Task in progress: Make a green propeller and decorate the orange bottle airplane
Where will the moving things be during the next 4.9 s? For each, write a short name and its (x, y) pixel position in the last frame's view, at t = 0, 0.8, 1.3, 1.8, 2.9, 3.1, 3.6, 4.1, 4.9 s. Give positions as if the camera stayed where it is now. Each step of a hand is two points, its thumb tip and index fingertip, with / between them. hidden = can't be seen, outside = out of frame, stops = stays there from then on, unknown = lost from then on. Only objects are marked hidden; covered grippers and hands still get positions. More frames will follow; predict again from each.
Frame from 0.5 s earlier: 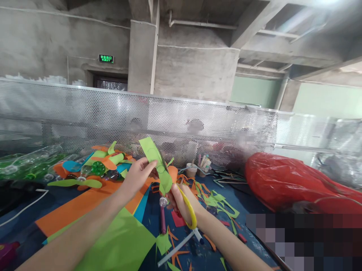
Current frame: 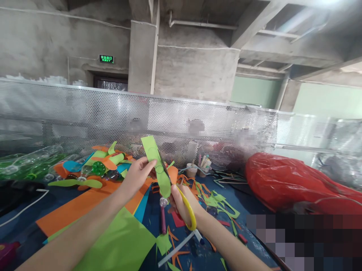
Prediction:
green paper propeller cutout: (157, 165) (156, 167) (157, 167) (155, 167) (161, 172) (161, 172) (161, 172) (161, 171) (157, 171)
left hand: (160, 160)/(158, 167) (159, 159)/(152, 169) (160, 160)/(156, 168) (159, 157)/(158, 159) (164, 163)/(165, 164) (164, 163)/(165, 165) (164, 162)/(164, 164) (163, 163)/(164, 164) (162, 161)/(158, 167)
right hand: (168, 183)/(173, 201) (167, 183)/(172, 203) (167, 184)/(170, 204) (168, 185)/(169, 208) (169, 182)/(168, 202) (171, 182)/(168, 201) (170, 183)/(170, 202) (170, 182)/(170, 201) (169, 181)/(173, 200)

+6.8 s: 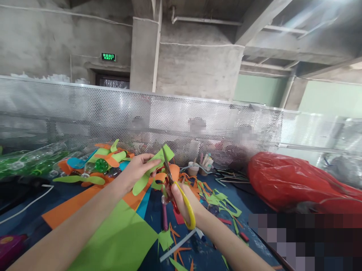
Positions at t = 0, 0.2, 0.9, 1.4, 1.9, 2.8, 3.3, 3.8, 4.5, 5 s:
green paper propeller cutout: (152, 167) (152, 168) (152, 168) (149, 169) (150, 172) (163, 159) (161, 148) (148, 154) (159, 153) (163, 150)
scissors with yellow and red handles: (173, 185) (174, 186) (175, 186) (175, 185) (176, 184) (177, 183) (180, 181) (178, 183) (178, 183) (180, 181)
left hand: (162, 160)/(160, 166) (162, 160)/(159, 166) (164, 160)/(160, 166) (162, 161)/(159, 167) (164, 162)/(162, 169) (164, 168)/(155, 172) (166, 159)/(166, 159) (159, 152)/(158, 167) (158, 153)/(155, 166) (157, 159)/(161, 161)
right hand: (170, 181)/(171, 199) (171, 180)/(170, 200) (171, 180)/(174, 200) (170, 180)/(175, 199) (172, 179)/(177, 198) (171, 176)/(178, 197) (180, 172)/(178, 197) (177, 175)/(176, 200) (180, 176)/(175, 200) (182, 173)/(177, 197)

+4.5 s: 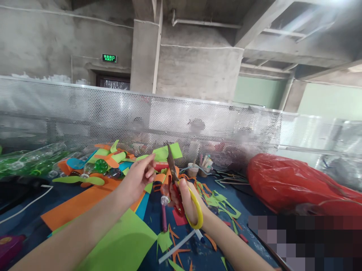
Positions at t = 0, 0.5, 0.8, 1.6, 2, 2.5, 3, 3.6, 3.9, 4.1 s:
green paper propeller cutout: (158, 154) (162, 151) (159, 151) (147, 161) (146, 161) (146, 161) (144, 158) (147, 153) stops
left hand: (157, 154)/(155, 166) (157, 160)/(160, 162) (158, 155)/(150, 167) (165, 158)/(162, 161) unknown

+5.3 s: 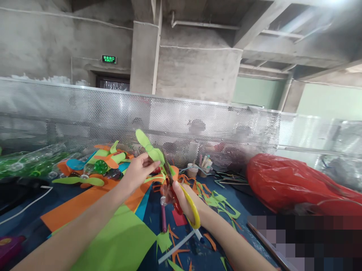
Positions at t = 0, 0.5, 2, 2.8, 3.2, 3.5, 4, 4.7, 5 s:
left hand: (163, 162)/(160, 160) (163, 164)/(161, 162) (162, 164)/(162, 159) (156, 153)/(156, 157) (157, 154)/(154, 159) (156, 154)/(156, 158) (157, 157)/(156, 159) (163, 161)/(160, 166) (163, 162)/(161, 165)
right hand: (173, 178)/(168, 202) (171, 178)/(172, 203) (170, 179)/(176, 201) (169, 180)/(174, 201) (170, 179)/(175, 201) (170, 180)/(176, 201) (169, 184)/(173, 206) (171, 182)/(167, 202) (170, 182)/(168, 202)

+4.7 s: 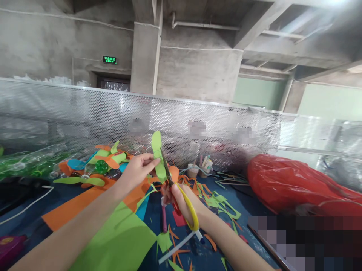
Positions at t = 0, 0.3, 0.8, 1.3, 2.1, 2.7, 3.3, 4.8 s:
green paper propeller cutout: (158, 156) (159, 157) (159, 157) (159, 157) (158, 156) (158, 158) (157, 159) (163, 163)
left hand: (164, 162)/(161, 166) (164, 163)/(162, 165) (165, 163)/(162, 166) (164, 162)/(161, 167) (165, 163)/(160, 167) (162, 159)/(157, 166) (161, 160)/(157, 164) (170, 165)/(166, 176)
right hand: (172, 182)/(168, 202) (171, 182)/(168, 202) (169, 180)/(167, 199) (172, 181)/(170, 201) (172, 182)/(177, 200) (172, 183)/(171, 200) (172, 184)/(171, 200) (177, 179)/(168, 202)

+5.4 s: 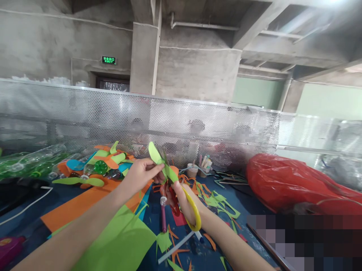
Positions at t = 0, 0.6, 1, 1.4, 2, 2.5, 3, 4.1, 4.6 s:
green paper propeller cutout: (162, 163) (163, 165) (155, 166) (157, 173) (149, 183) (152, 195) (157, 202) hidden hidden
scissors with yellow and red handles: (175, 190) (174, 190) (176, 191) (166, 203) (146, 209) (147, 213) stops
left hand: (168, 166)/(165, 176) (168, 167)/(164, 176) (160, 165)/(157, 168) (161, 172)/(161, 170) (157, 178)/(158, 177) (158, 188)/(158, 188) (167, 200)/(165, 202) unknown
right hand: (172, 178)/(166, 200) (173, 175)/(167, 199) (172, 190)/(178, 199) (163, 205)/(169, 203) (152, 210)/(151, 194) (166, 201)/(161, 194) (167, 214)/(168, 214) (177, 224)/(169, 224) (176, 241)/(168, 239)

